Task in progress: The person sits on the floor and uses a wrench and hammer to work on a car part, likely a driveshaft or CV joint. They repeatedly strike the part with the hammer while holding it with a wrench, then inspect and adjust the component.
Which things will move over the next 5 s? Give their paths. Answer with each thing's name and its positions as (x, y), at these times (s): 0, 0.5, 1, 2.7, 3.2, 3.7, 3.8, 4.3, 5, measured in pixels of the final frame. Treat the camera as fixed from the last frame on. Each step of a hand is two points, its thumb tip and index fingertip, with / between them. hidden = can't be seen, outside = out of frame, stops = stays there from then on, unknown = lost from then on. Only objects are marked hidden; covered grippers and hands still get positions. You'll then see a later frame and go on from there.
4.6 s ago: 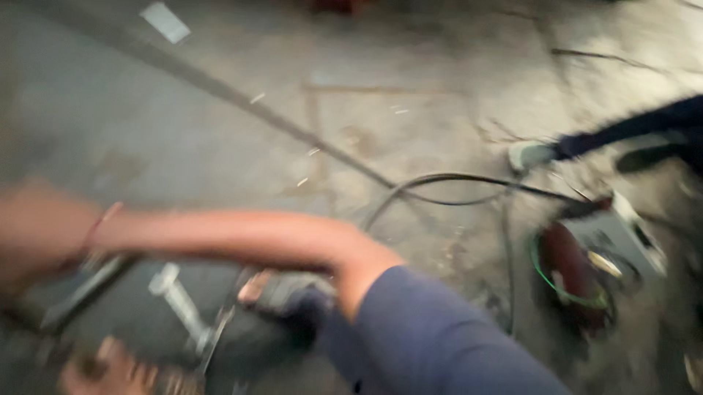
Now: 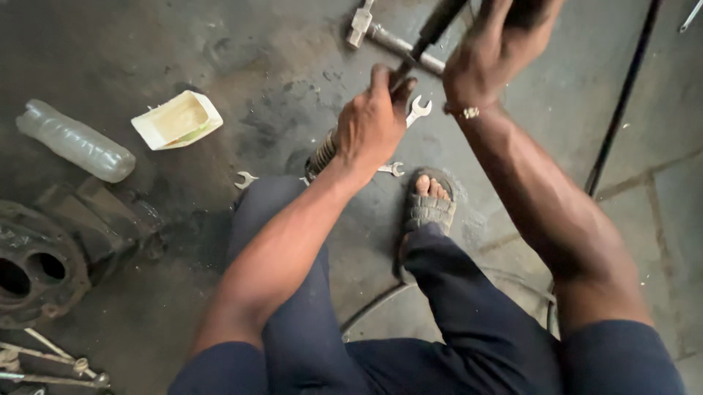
steering tie rod with ribbed rubber boot: (351, 129) (377, 122) (373, 125) (374, 113) (360, 117) (364, 112) (356, 110) (350, 121) (348, 122)
metal tie rod end with ball joint: (445, 15) hidden hidden (495, 29) (494, 31) (493, 33) (493, 33) (491, 43) (488, 29)
left hand: (410, 86)/(388, 84) (424, 92)/(403, 82) (425, 100)/(403, 89) (426, 96)/(405, 81) (422, 98)/(402, 82) (418, 91)/(395, 78) (411, 91)/(390, 77) (412, 103)/(390, 89) (408, 99)/(390, 86)

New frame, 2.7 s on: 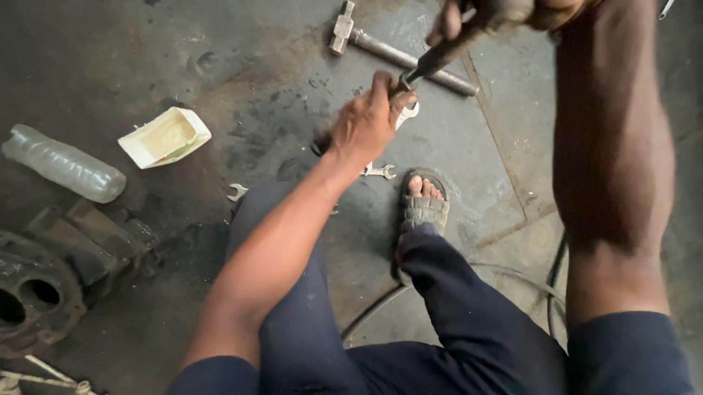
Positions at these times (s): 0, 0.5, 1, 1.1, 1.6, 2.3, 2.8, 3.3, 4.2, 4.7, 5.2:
steering tie rod with ribbed rubber boot: (360, 118) (347, 123) (349, 118) (342, 116) (337, 127) (335, 128) (327, 127) (326, 124) (333, 135) (369, 153) (357, 129)
metal tie rod end with ball joint: (472, 31) (471, 32) (471, 34) (471, 34) (470, 44) (467, 31) (440, 19) (455, 39) (461, 48) (458, 46) (453, 45)
left hand: (411, 98)/(388, 84) (407, 100)/(386, 86) (402, 95)/(379, 82) (395, 94)/(374, 81) (397, 106)/(375, 93) (394, 102)/(374, 90) (382, 97)/(360, 88) (385, 97)/(365, 84) (397, 117)/(371, 104) (396, 90)/(403, 117) (401, 105)/(388, 103)

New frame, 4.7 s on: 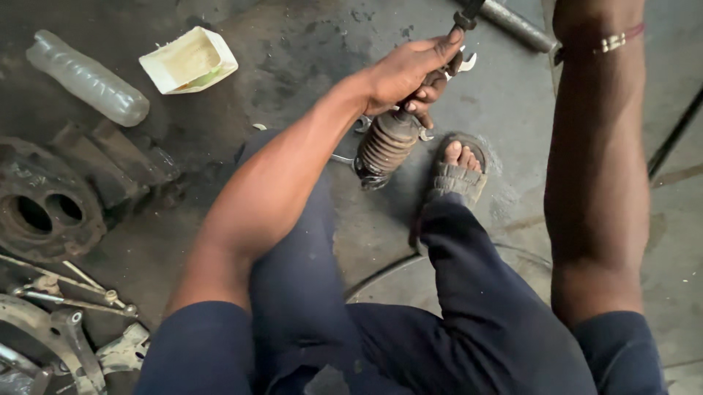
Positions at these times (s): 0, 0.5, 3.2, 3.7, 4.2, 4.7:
steering tie rod with ribbed rubber boot: (409, 110) (399, 79) (420, 73) (425, 62) (421, 73) (414, 80)
metal tie rod end with ball joint: outside outside (681, 18) (512, 90) (507, 98) (507, 98)
left hand: (456, 34)/(457, 71) (457, 55)/(442, 51) (469, 45)/(461, 44) (470, 40)/(449, 39) (471, 42)/(457, 46) (459, 21)/(442, 45)

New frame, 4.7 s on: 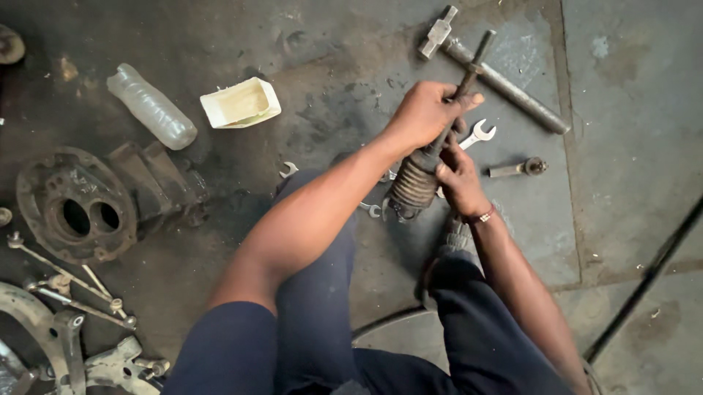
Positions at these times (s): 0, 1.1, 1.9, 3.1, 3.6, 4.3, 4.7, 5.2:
steering tie rod with ribbed rubber boot: (436, 143) (452, 159) (459, 156) (446, 162) (448, 162) (448, 160) (453, 161) (441, 158)
left hand: (481, 100)/(463, 118) (467, 129)/(463, 138) (468, 146)/(481, 112) (462, 121)/(462, 124) (467, 120)/(465, 119) (465, 105)/(470, 115) (474, 118)/(478, 128) (471, 101)/(473, 124)
right hand: (436, 169)/(436, 133) (472, 151)/(441, 148) (470, 154)/(443, 157) (469, 149)/(436, 156) (463, 153)/(437, 160) (452, 159)/(431, 164) (466, 157)/(436, 167) (460, 155)/(434, 157)

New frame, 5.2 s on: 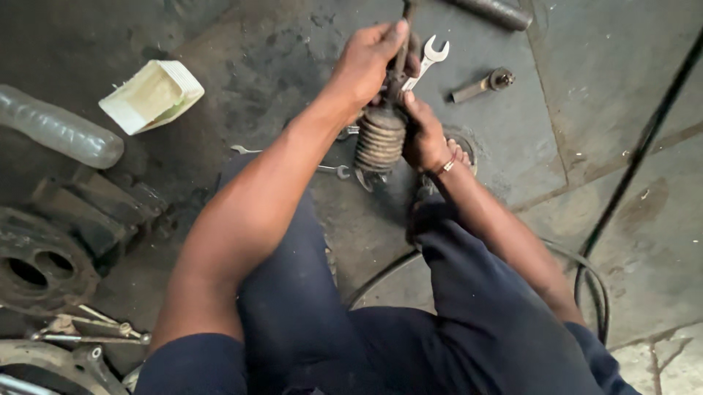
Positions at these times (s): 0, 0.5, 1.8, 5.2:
steering tie rod with ribbed rubber boot: (390, 101) (386, 84) (355, 91) hidden
left hand: (404, 23)/(415, 51) (392, 5)/(408, 30) (420, 94)/(413, 94) unknown
right hand: (411, 90)/(384, 99) (384, 126)/(385, 86) (443, 93)/(439, 90) unknown

